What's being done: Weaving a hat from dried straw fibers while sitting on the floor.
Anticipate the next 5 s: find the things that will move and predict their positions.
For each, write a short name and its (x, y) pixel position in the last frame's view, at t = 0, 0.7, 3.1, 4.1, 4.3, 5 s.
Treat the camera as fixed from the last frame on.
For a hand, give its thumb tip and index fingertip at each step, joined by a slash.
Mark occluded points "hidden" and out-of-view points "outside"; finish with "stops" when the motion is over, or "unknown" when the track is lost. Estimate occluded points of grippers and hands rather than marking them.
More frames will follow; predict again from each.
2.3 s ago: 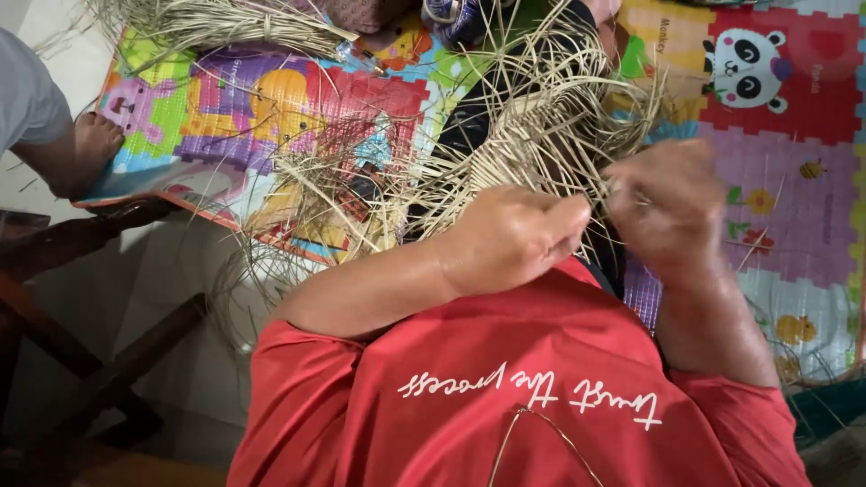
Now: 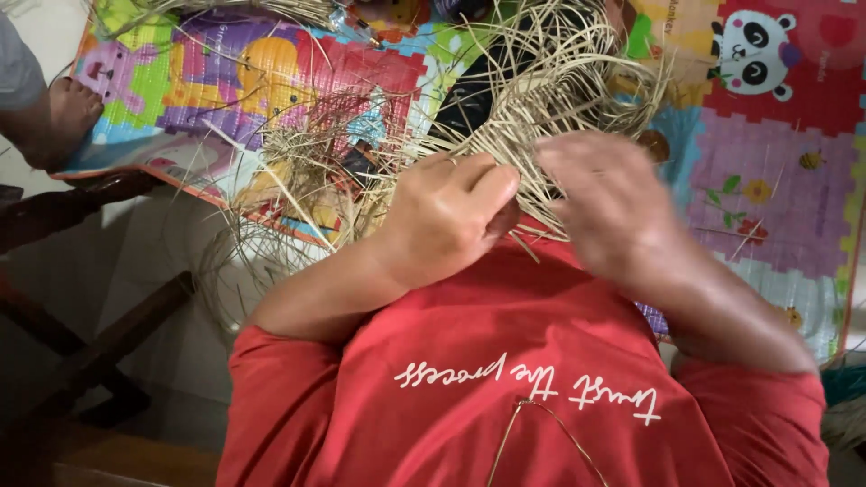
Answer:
single long straw strand: (291, 200) (289, 204) hidden (537, 201) (556, 210) (645, 246)
left hand: (505, 195)/(503, 186) (432, 167)/(420, 181) (293, 143)/(281, 117) (432, 139)/(438, 125) (382, 121)/(387, 108) (339, 140)/(342, 126)
right hand: (568, 197)/(552, 155) (550, 216)/(538, 214) outside (603, 220)/(590, 212) (643, 223)/(622, 214) (824, 197)/(818, 194)

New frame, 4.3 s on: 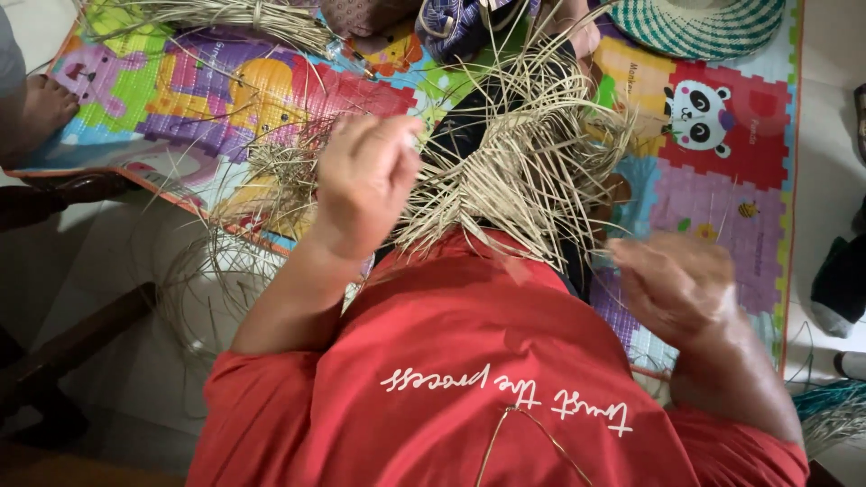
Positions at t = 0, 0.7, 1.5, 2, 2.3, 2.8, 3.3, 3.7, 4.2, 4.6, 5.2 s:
single long straw strand: (562, 227) (636, 266) (525, 219) (573, 230) (595, 265) (613, 239) (501, 211) (504, 219) (497, 210) (504, 179) (495, 221)
left hand: (410, 133)/(418, 122) (362, 148)/(369, 135) (524, 213)/(511, 212) (523, 267)/(523, 265) (520, 289)/(522, 296) (527, 259)/(516, 256) (478, 199)/(477, 200) (482, 207)/(487, 212) (495, 212)/(489, 207) (501, 189)/(505, 182) (488, 228)/(488, 220)
right hand: (632, 246)/(617, 236) (778, 236)/(773, 233) (533, 226)/(529, 219) (627, 185)/(623, 187) (729, 214)/(729, 208) (677, 208)/(682, 207) (524, 214)/(521, 211) (515, 212)/(519, 217) (508, 203)/(513, 207) (511, 185)/(510, 182) (504, 222)/(508, 220)

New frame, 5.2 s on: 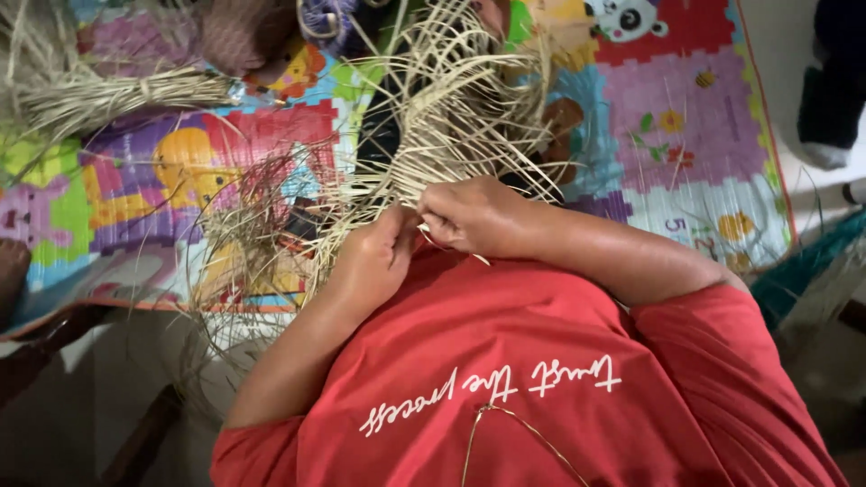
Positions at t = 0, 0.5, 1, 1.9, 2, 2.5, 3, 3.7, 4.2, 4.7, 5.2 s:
single long straw strand: (419, 221) (398, 203) (398, 211) (387, 192) (388, 193) (385, 172) (380, 167) (382, 175) (389, 124) (390, 107) (183, 124)
left hand: (417, 228)/(414, 220) (395, 231)/(409, 220) (392, 234)/(395, 227) (390, 221)/(392, 226) (393, 220)/(390, 226) (380, 184)/(373, 199) (384, 188)/(380, 164) (371, 170)/(373, 177) (378, 136)/(385, 133) (389, 138)/(391, 114) (231, 149)/(230, 124)
right hand: (427, 219)/(431, 215) (428, 217)/(405, 194) (421, 222)/(430, 220) (405, 222)/(410, 214) (406, 221)/(412, 220) (404, 190)/(410, 190) (383, 168)/(378, 163) (396, 176)/(388, 173) (401, 127)/(391, 130) (406, 116)/(395, 101) (442, 136)/(450, 155)

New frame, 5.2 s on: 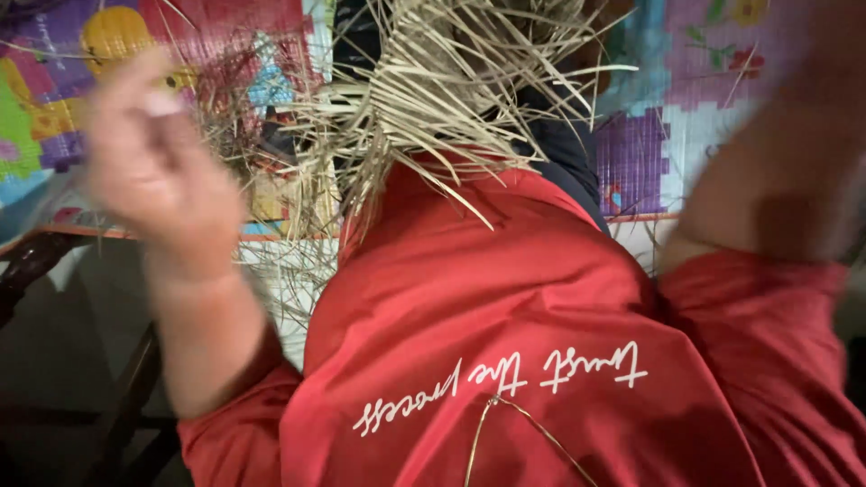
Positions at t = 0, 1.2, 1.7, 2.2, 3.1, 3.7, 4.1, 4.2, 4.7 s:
partly woven straw hat: (433, 84) (433, 84) (433, 84) (433, 84) (441, 87) (437, 121) (445, 94) (446, 93) (438, 105)
single long straw strand: (88, 57) (490, 210) (570, 162) (680, 96) hidden hidden hidden hidden hidden
left hand: (174, 84)/(152, 54) (482, 182)/(481, 198) (129, 213)/(137, 216) (357, 151)/(357, 192) (400, 50)/(377, 87) (369, 89)/(362, 99) (322, 117)/(310, 133) (302, 135)/(290, 146) (384, 104)/(333, 55)
right hand: (468, 40)/(479, 68) (508, 178)/(513, 176) unknown

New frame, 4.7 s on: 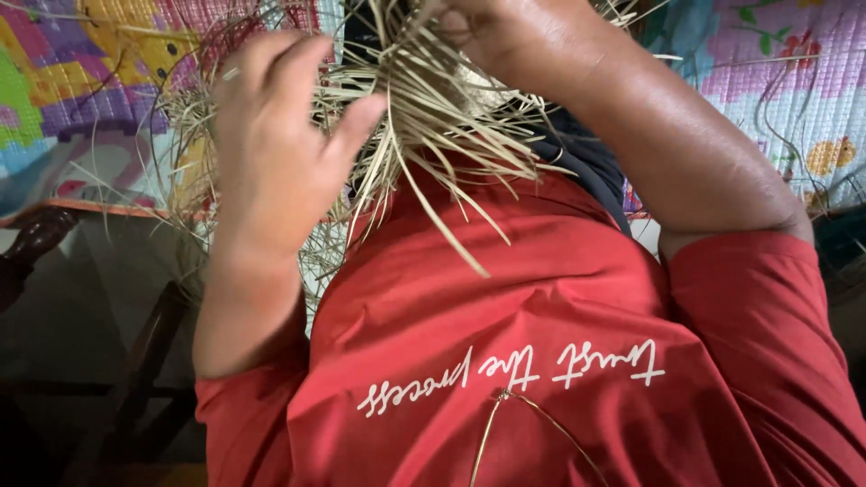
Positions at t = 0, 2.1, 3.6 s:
left hand: (383, 96)/(328, 40) (400, 36)/(376, 74) (393, 47)/(348, 82)

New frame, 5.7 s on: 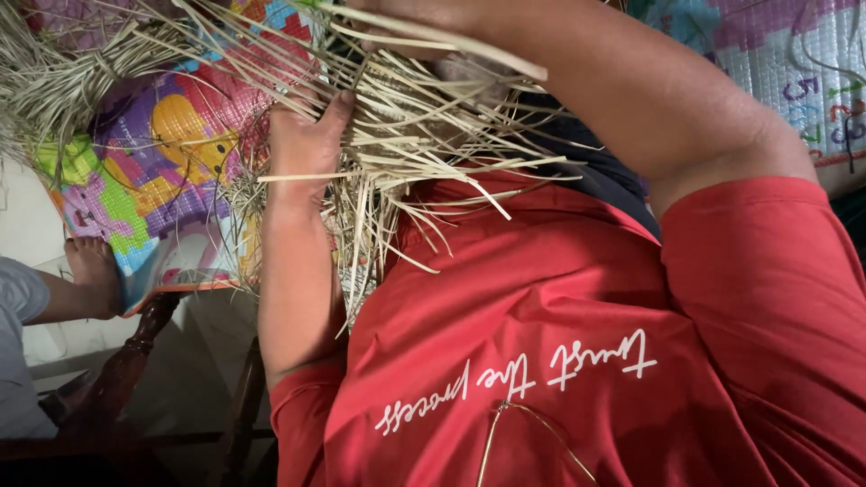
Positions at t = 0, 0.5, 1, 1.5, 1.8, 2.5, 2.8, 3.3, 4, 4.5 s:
partly woven straw hat: (406, 115) (407, 111) (407, 107) (397, 93) (404, 101) (405, 113) (405, 108) (400, 113) (404, 101) (411, 88)
left hand: (354, 94)/(329, 142) (367, 101)/(349, 91) (255, 114)/(201, 85) (266, 314)/(302, 216) (321, 174)/(316, 177) (348, 68)/(347, 76) (364, 65)/(365, 66) (366, 65)/(367, 52) (356, 66)/(358, 65) (353, 69)/(331, 49)
right hand: (369, 44)/(366, 38) (378, 53)/(387, 47) (380, 47)/(393, 41) (357, 11)/(363, 24) (356, 19)/(367, 28) (374, 45)/(377, 46) (374, 40)/(371, 44) (377, 26)/(383, 25) (485, 15)/(491, 9) (472, 13)/(480, 8)

